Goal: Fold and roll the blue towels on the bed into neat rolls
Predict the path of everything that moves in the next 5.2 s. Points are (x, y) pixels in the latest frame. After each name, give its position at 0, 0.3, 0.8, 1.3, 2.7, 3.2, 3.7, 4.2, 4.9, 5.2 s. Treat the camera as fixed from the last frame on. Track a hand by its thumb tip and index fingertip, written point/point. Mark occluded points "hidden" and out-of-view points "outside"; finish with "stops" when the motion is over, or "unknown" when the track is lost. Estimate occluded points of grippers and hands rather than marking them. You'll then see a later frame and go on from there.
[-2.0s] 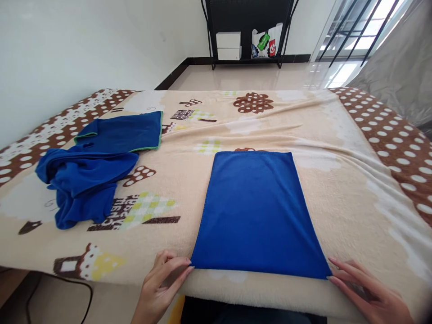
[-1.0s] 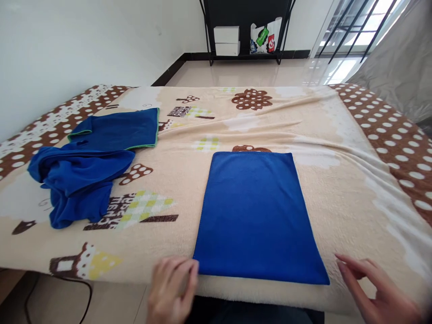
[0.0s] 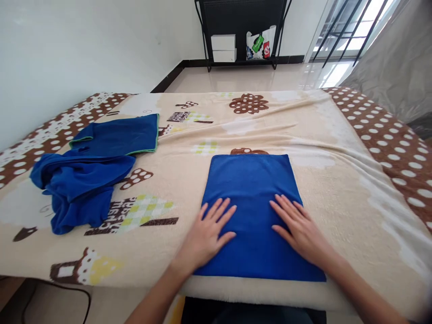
left hand: (235, 233)/(239, 208) (230, 200)/(236, 182) (218, 157)/(217, 154) (215, 152)/(213, 155) (229, 163)/(226, 152) (230, 161)/(228, 152) (237, 154)/(235, 154) (237, 154)/(234, 156) (234, 152)/(238, 145) (247, 165)/(249, 152)
right hand: (275, 228)/(270, 204) (276, 203)/(270, 184) (283, 157)/(283, 154) (285, 153)/(286, 154) unknown

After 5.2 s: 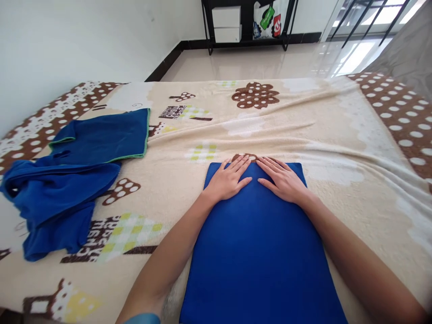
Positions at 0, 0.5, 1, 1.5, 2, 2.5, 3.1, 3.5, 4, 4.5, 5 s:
left hand: (252, 180)/(255, 162) (239, 195)/(240, 173) (231, 266)/(237, 234) (226, 296)/(225, 265) (215, 296)/(215, 267) unknown
right hand: (260, 182)/(256, 162) (278, 198)/(280, 172) (298, 270)/(300, 245) (295, 307)/(297, 273) unknown

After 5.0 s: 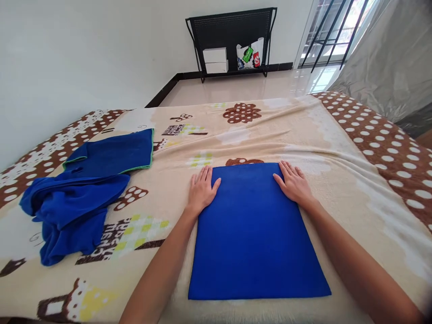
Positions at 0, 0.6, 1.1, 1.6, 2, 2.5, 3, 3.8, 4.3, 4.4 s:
left hand: (220, 180)/(213, 168) (231, 239)/(237, 215) (247, 309)/(261, 283) (190, 298)/(205, 284) (191, 289)/(195, 287) (192, 279)/(196, 279) (216, 277)/(208, 280) (222, 305)/(230, 278) (197, 289)/(206, 275) (193, 289)/(204, 276)
right hand: (275, 175)/(279, 162) (272, 232)/(265, 209) (280, 308)/(261, 289) (328, 296)/(314, 282) (330, 285)/(324, 278) (324, 274)/(316, 268) (296, 275)/(305, 266) (244, 312)/(229, 283) (322, 300)/(306, 276) (322, 293)/(311, 272)

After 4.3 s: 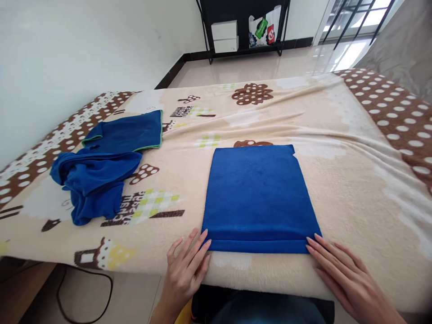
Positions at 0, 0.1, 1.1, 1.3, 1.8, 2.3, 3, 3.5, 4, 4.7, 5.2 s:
left hand: (204, 253)/(213, 242) (201, 253)/(211, 242) (209, 232)/(215, 225) (246, 237)/(254, 231) (246, 242)/(258, 226) (247, 246)/(258, 225) (208, 241)/(216, 221) (200, 235)/(209, 225) (198, 234)/(208, 228) (202, 240)/(209, 234) (213, 239)/(219, 227)
right hand: (322, 272)/(308, 250) (323, 266)/(313, 247) (311, 233)/(310, 226) (276, 245)/(263, 234) (269, 248)/(256, 228) (275, 245)/(267, 223) (313, 250)/(306, 225) (321, 241)/(311, 224) (327, 238)/(316, 227) (325, 242)/(320, 235) (306, 249)/(304, 227)

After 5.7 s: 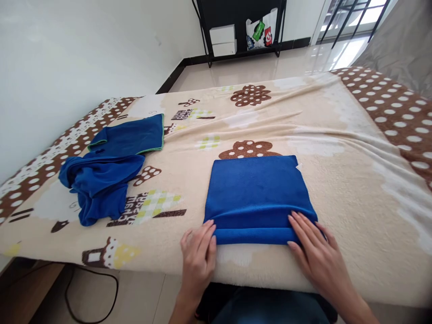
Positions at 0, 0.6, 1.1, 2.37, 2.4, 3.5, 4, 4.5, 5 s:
blue towel: (259, 202) (259, 201) (259, 206) (260, 212) (260, 212) (260, 207) (260, 203) stops
left hand: (214, 239)/(220, 226) (225, 239)/(230, 221) (204, 252)/(210, 249) (204, 263)/(207, 263) (204, 262)/(206, 262) (200, 256)/(208, 248) (249, 244)/(260, 231) (244, 239)/(254, 218) (246, 245)/(260, 229)
right hand: (290, 243)/(289, 218) (275, 241)/(269, 218) (318, 259)/(309, 247) (324, 274)/(313, 258) (324, 272)/(314, 255) (327, 260)/(318, 250) (277, 248)/(258, 233) (273, 241)/(261, 219) (278, 245)/(268, 230)

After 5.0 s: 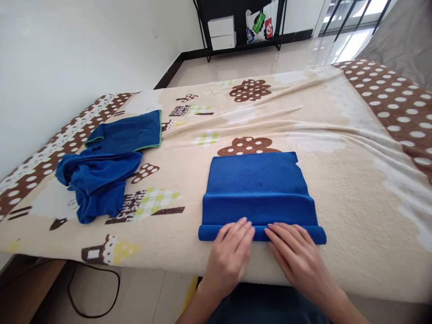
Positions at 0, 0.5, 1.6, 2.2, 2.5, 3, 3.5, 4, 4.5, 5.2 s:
left hand: (244, 242)/(258, 226) (236, 239)/(250, 219) (207, 235)/(215, 225) (205, 226)/(216, 220) (202, 234)/(213, 228) (220, 230)/(224, 213) (214, 172)/(214, 167) (212, 167)/(213, 169) (208, 160)/(208, 161) (242, 204)/(247, 173)
right hand: (277, 243)/(266, 227) (283, 239)/(275, 219) (316, 239)/(307, 227) (314, 227)/(307, 219) (314, 235)/(308, 227) (298, 236)/(295, 213) (291, 170)/(293, 164) (292, 164)/(296, 164) (296, 154)/(300, 155) (268, 194)/(260, 169)

